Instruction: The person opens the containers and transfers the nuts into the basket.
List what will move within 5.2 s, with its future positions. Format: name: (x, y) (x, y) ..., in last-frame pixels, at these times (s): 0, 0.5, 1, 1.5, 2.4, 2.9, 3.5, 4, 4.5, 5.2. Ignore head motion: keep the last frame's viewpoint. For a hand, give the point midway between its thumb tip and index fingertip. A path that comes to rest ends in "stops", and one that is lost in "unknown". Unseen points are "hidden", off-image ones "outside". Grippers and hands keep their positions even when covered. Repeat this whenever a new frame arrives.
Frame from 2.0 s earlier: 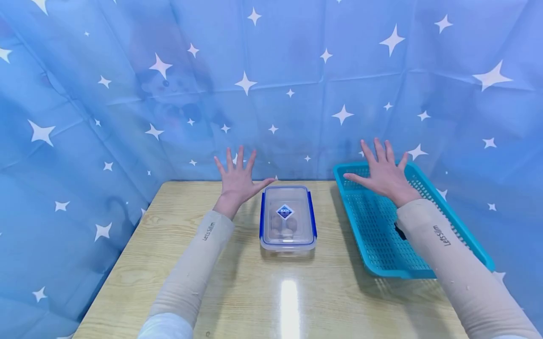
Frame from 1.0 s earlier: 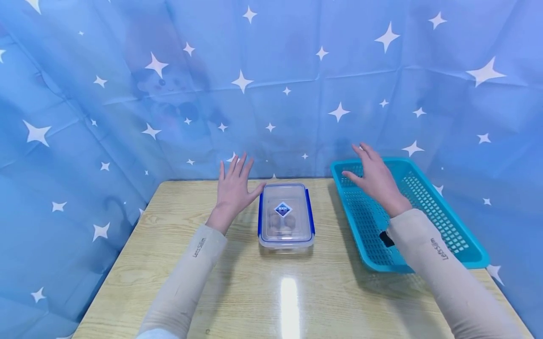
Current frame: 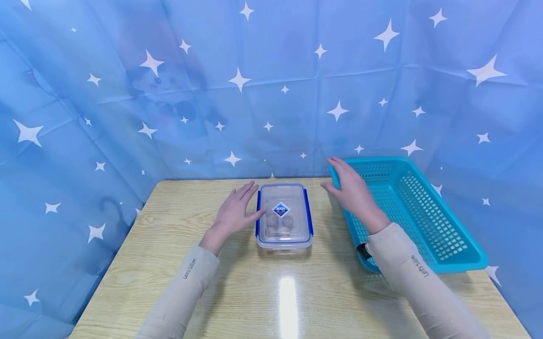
right hand: (332, 171) (315, 181) (303, 191) (303, 199) (310, 204) (314, 202) (314, 204) (315, 204) (322, 212) (312, 209)

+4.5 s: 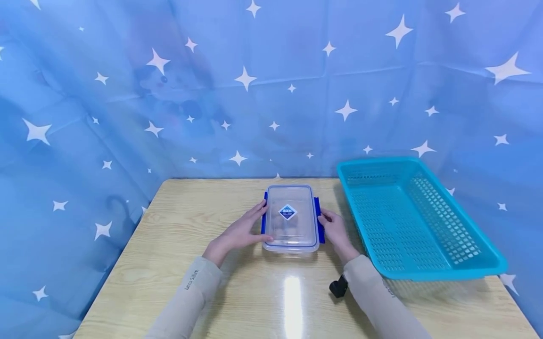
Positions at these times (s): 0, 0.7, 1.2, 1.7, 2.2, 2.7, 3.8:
right hand: (328, 214) (318, 210) (311, 222) (310, 223) unknown

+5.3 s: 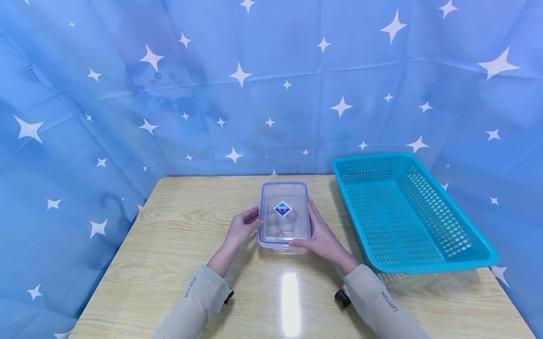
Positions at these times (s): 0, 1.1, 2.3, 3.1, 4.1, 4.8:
clear plastic lid with blue seal: (285, 212) (284, 210) (281, 194) (283, 182) (285, 185) (282, 186)
right hand: (306, 220) (313, 207) (311, 194) (316, 189) (323, 191) (318, 197)

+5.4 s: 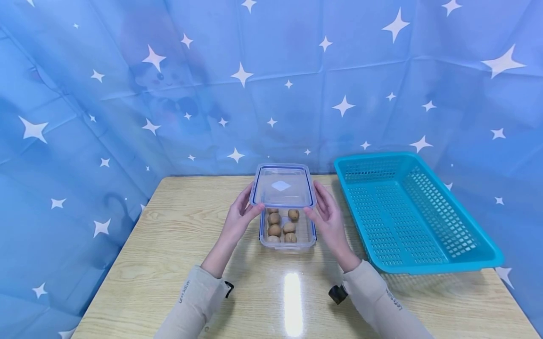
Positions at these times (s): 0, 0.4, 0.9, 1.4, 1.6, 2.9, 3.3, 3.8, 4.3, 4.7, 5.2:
clear plastic lid with blue seal: (283, 186) (280, 186) (275, 186) (264, 187) (257, 189) (219, 219) (220, 225) stops
left hand: (265, 192) (262, 193) (258, 195) (247, 198) (240, 200) (201, 236) (203, 240) (203, 241) (220, 218) (254, 211) (271, 222)
right hand: (318, 194) (315, 196) (311, 197) (298, 202) (290, 204) (244, 225) (243, 229) (237, 228) (249, 202) (274, 195) (283, 204)

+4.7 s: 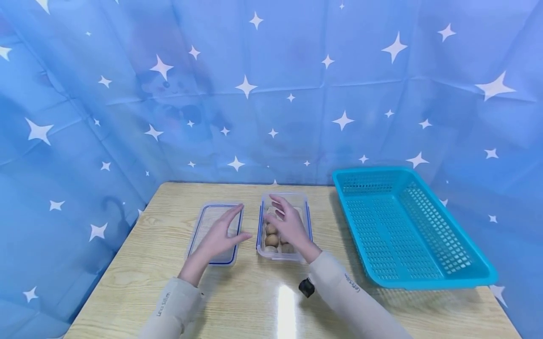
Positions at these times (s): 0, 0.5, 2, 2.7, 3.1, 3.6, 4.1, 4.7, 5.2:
brown walnut: (271, 229) (271, 229) (269, 229) (270, 219) (280, 203) (304, 183) (342, 173) (373, 178) (369, 194)
left hand: (253, 219) (270, 230) (274, 235) stops
right hand: (273, 204) (282, 213) (277, 229) (278, 220) (288, 203) (314, 184) (351, 172) (378, 178) (372, 194)

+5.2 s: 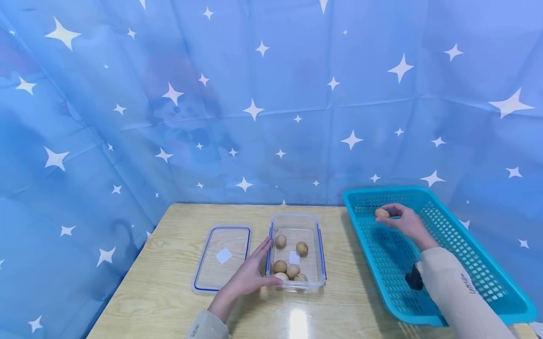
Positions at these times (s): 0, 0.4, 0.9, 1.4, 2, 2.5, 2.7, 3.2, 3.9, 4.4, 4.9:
brown walnut: (382, 214) (376, 230) stops
right hand: (385, 213) (381, 230) (382, 234) (385, 228) (385, 206) (367, 189) (355, 187) (324, 204) (294, 231) (285, 239) (286, 247)

